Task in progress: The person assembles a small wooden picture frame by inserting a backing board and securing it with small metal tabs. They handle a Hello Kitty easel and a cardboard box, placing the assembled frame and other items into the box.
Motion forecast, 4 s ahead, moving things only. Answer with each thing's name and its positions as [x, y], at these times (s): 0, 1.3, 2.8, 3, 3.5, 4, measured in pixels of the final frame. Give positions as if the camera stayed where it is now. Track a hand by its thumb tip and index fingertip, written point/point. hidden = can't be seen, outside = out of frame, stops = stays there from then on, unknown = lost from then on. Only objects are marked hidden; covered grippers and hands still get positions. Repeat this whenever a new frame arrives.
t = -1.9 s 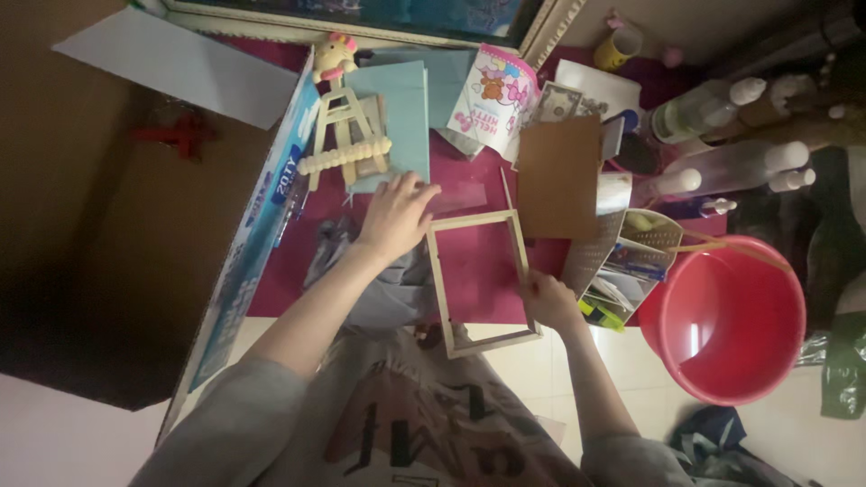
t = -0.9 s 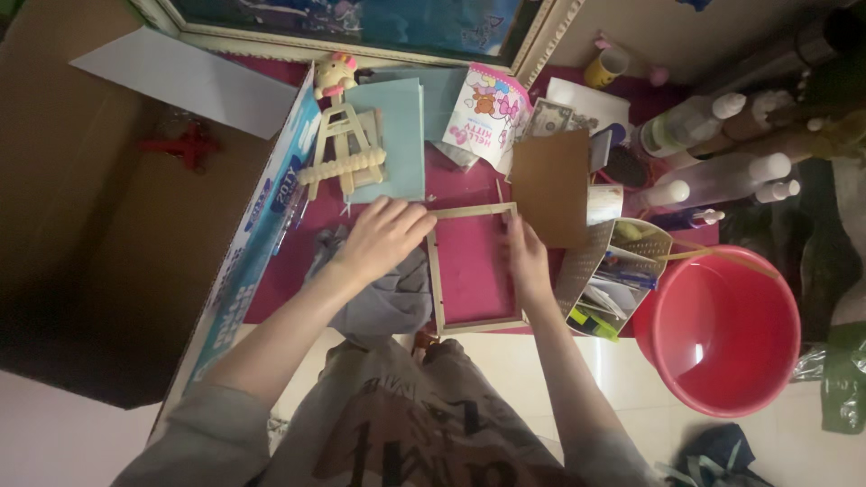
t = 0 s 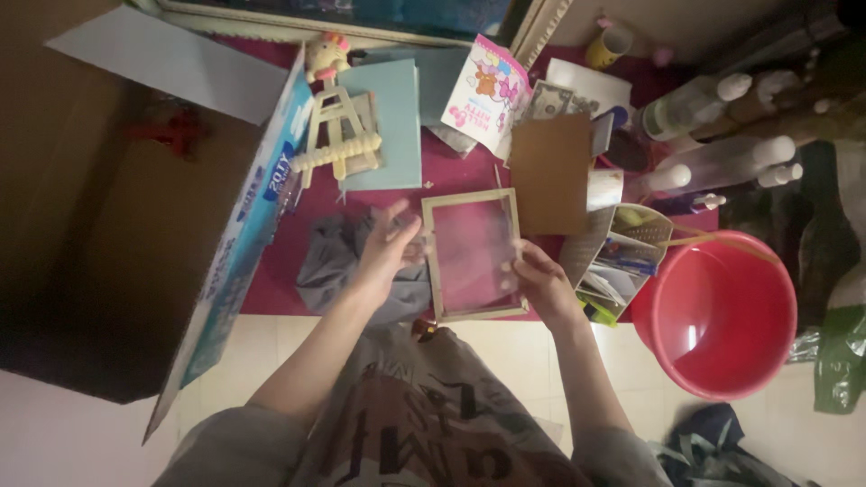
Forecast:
clear plastic sheet: [470, 260] [471, 239] [476, 243] [482, 239] [481, 241] [494, 236]
clear plastic sheet: [474, 260] [480, 243] [498, 258] [497, 248] [504, 249] [521, 244]
left hand: [414, 225]/[408, 207] [402, 217]/[411, 220] [415, 190]/[429, 208] [420, 185]/[433, 204] [412, 187]/[426, 206] [410, 191]/[430, 205]
right hand: [519, 262]/[511, 243] [558, 285]/[550, 262] [558, 220]/[552, 220] [569, 208]/[563, 219] [578, 213]/[574, 230] [600, 215]/[593, 232]

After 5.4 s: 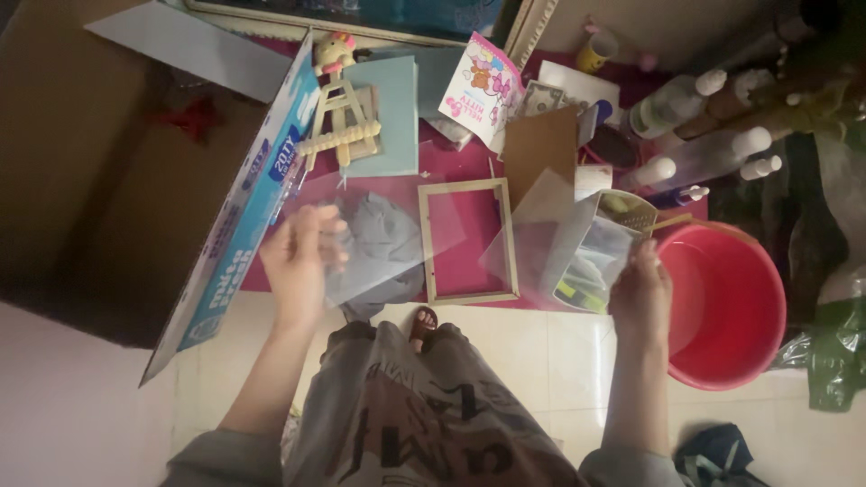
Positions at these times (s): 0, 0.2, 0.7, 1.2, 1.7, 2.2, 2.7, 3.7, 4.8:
clear plastic sheet: [386, 233] [387, 250] [445, 256] [458, 261] [460, 259] [468, 266] [465, 264] [463, 266] [363, 262]
clear plastic sheet: [562, 246] [527, 268] [486, 262] [472, 268] [469, 265] [472, 267] [469, 265] [466, 266] [363, 262]
left hand: [309, 214]/[331, 215] [327, 224]/[347, 227] [386, 232]/[413, 229] [404, 236]/[426, 233] [405, 236]/[427, 232] [392, 236]/[426, 233] [387, 235]/[424, 233] [384, 232]/[422, 234] [283, 243]/[315, 233]
right hand: [650, 244]/[634, 256] [608, 241]/[590, 243] [543, 214]/[535, 233] [527, 212]/[527, 226] [530, 215]/[546, 206] [554, 222]/[553, 212] [550, 222]/[552, 212] [551, 226]/[548, 214] [424, 142]/[421, 139]

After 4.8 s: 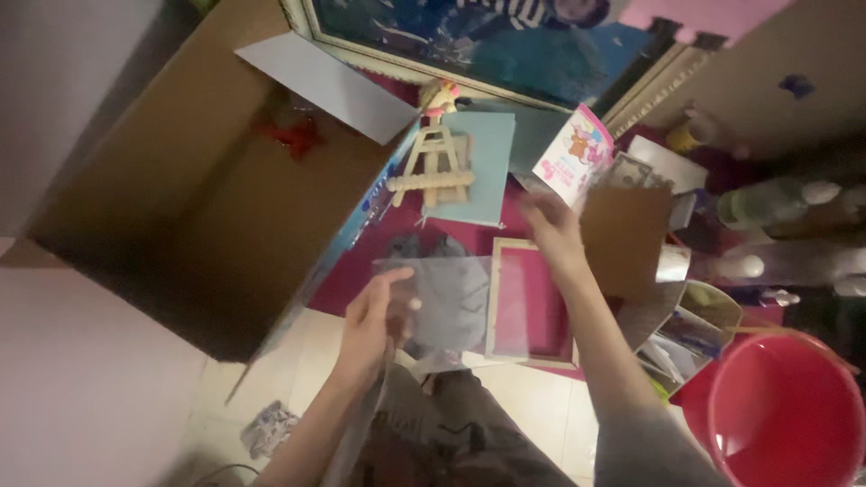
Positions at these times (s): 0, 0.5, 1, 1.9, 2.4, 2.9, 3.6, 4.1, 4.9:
clear plastic sheet: [451, 311] [415, 300] [431, 313] [508, 320] [504, 318] [504, 310] [507, 305] [526, 301] [511, 309]
clear plastic sheet: [451, 311] [415, 300] [431, 313] [508, 320] [504, 318] [504, 310] [507, 305] [526, 301] [511, 309]
yellow Hello Kitty easel: [434, 146] [438, 155] [465, 158] [530, 313] [526, 318] [519, 302] [527, 307] [539, 303] [523, 300]
left hand: [381, 281]/[408, 275] [361, 280]/[384, 275] [353, 278]/[384, 274] [447, 277]/[471, 278] [441, 272]/[467, 272] [436, 269]/[461, 264] [445, 268]/[467, 266] [485, 293]/[472, 255] [429, 256]/[481, 254]
right hand: [522, 202]/[518, 197] [449, 171]/[461, 163] [495, 178]/[499, 166] [619, 328]/[551, 318] [626, 331]/[544, 322] [546, 360]/[541, 328] [553, 361]/[548, 326] [572, 365]/[564, 351] [560, 371]/[547, 341]

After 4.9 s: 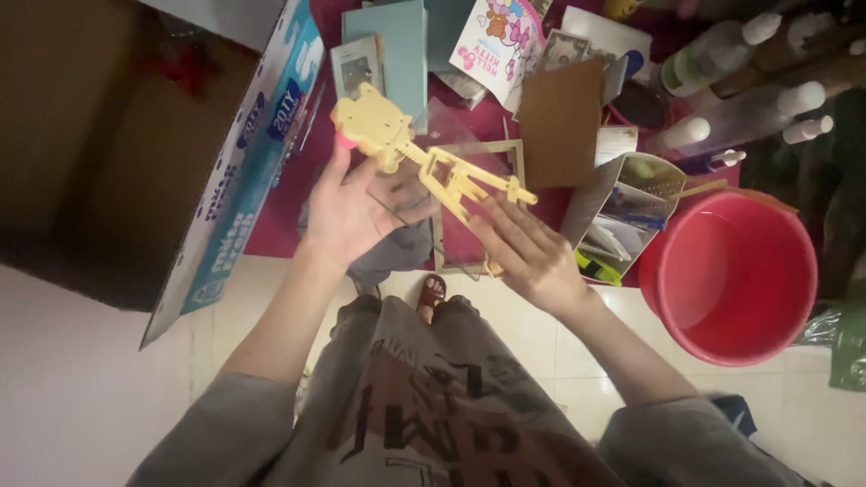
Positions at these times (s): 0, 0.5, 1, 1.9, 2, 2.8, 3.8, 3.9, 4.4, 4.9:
clear plastic sheet: [440, 189] [449, 197] [468, 186] [503, 194] [509, 193] [514, 198] [495, 187] [491, 187] [481, 177] [475, 219]
clear plastic sheet: [440, 189] [449, 197] [468, 186] [503, 194] [509, 193] [514, 198] [495, 187] [491, 187] [481, 177] [475, 219]
yellow Hello Kitty easel: [440, 169] [441, 178] [455, 189] [489, 202] [490, 197] [486, 195] [484, 180] [486, 177] [487, 163] [516, 176]
left hand: [336, 140]/[403, 138] [393, 180]/[405, 167] [408, 197]/[421, 182] [399, 152]/[409, 124] [398, 150]/[406, 118] [421, 219]/[446, 164] [442, 209]/[447, 155] [448, 206]/[450, 165] [459, 201]/[453, 157] [473, 221]/[485, 171]
right hand: [501, 249]/[478, 216] [504, 239]/[470, 218] [561, 216]/[524, 195] [548, 234]/[546, 221] [549, 235]/[551, 223] [553, 237]/[546, 218] [540, 230]/[554, 198] [541, 226]/[551, 192] [520, 226]/[604, 181] [496, 213]/[542, 156]

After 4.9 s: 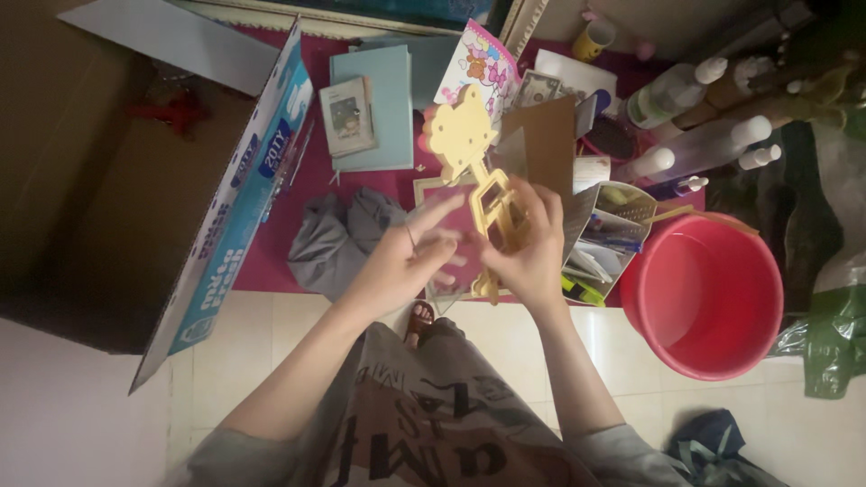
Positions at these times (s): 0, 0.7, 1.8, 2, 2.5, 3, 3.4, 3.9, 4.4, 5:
clear plastic sheet: [453, 243] [379, 238] [388, 217] [390, 216] [397, 216] [392, 226] [411, 227] [444, 226] [450, 226] [211, 212]
clear plastic sheet: [453, 243] [379, 238] [388, 217] [390, 216] [397, 216] [392, 226] [411, 227] [444, 226] [450, 226] [211, 212]
yellow Hello Kitty easel: [490, 200] [562, 187] [548, 208] [548, 204] [548, 212] [526, 222] [514, 218] [504, 221] [462, 218] [209, 212]
left hand: [451, 245]/[460, 197] [363, 259]/[380, 203] [320, 200]/[369, 179] [323, 202]/[373, 178] [328, 201]/[375, 180] [331, 209]/[376, 187] [351, 214]/[395, 187] [390, 214]/[434, 185] [387, 217]/[428, 183] [142, 216]/[202, 175]
right hand: [473, 236]/[513, 181] [603, 210]/[545, 176] [590, 214]/[542, 193] [590, 210]/[544, 195] [592, 219]/[539, 194] [551, 228]/[513, 203] [566, 200]/[512, 200] [538, 196]/[497, 196] [502, 200]/[457, 196] [302, 166]/[277, 141]

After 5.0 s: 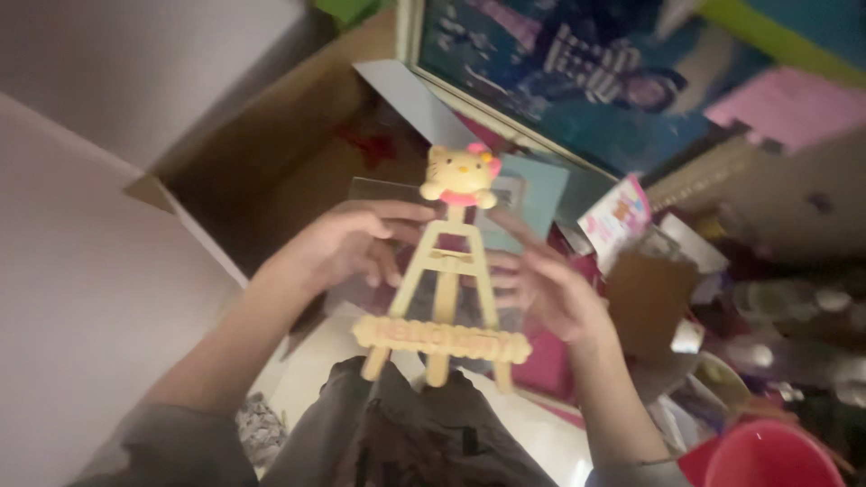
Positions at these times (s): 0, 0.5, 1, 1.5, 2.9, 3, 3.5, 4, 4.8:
clear plastic sheet: [426, 250] [305, 186] [333, 193] [346, 206] [331, 213] stops
clear plastic sheet: [426, 250] [305, 186] [333, 193] [346, 206] [331, 213] stops
yellow Hello Kitty easel: [449, 257] [316, 193] [323, 175] [332, 192] [355, 196] [355, 196] [355, 196] [337, 177] [313, 153]
pink and white Hello Kitty card: [616, 219] [616, 219] [616, 219] [616, 219] [608, 209] [606, 206] [521, 219] [361, 151] [308, 174]
left hand: [380, 232]/[423, 217] [256, 179]/[266, 162] [222, 263]/[235, 241] [208, 249]/[227, 249] [553, 245]/[556, 244] [551, 241]/[551, 240] [519, 223]/[519, 200] [290, 184]/[273, 150] [274, 206]/[272, 181]
right hand: [528, 254]/[489, 218] [364, 201]/[365, 175] [354, 187]/[365, 164] [359, 207]/[363, 183] [591, 247]/[602, 237] [599, 243]/[609, 235] [555, 267]/[572, 242] [433, 161]/[438, 139] [347, 137]/[343, 117]

